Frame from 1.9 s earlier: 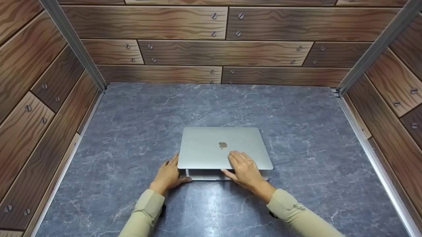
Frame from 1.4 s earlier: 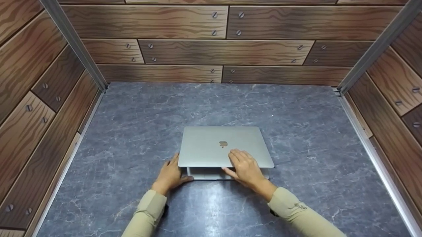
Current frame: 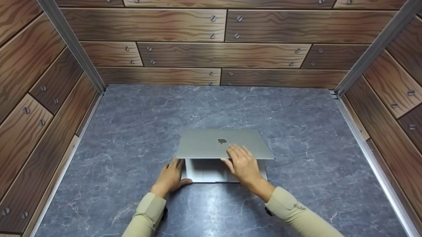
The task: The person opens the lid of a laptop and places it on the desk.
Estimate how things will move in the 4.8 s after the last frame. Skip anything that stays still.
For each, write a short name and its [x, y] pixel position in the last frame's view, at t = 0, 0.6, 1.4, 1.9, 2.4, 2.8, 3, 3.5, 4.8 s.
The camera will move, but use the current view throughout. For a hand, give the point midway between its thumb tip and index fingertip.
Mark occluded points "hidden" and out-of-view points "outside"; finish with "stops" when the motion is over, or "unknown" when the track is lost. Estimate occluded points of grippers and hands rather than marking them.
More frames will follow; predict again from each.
right hand: [231, 157] [230, 150] [231, 141] [232, 135] [232, 131] [232, 124] [232, 122] [234, 127] [237, 139]

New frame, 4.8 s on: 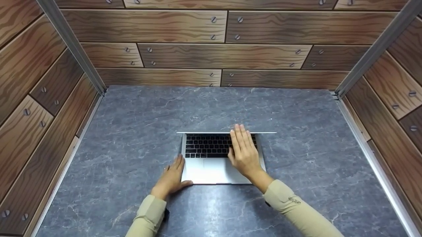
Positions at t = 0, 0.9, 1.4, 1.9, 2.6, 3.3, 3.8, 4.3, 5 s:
silver laptop: [224, 156] [223, 155] [223, 153] [223, 152] [223, 149] [223, 147] [223, 145] [223, 143] [223, 141]
right hand: [237, 141] [237, 138] [234, 135] [233, 133] [233, 128] [233, 124] [232, 120] [232, 115] [231, 110]

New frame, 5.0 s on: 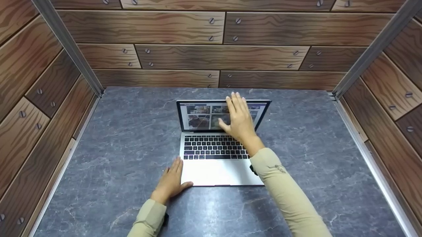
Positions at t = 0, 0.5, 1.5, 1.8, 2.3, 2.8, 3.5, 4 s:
right hand: [230, 112] [228, 108] [227, 101] stops

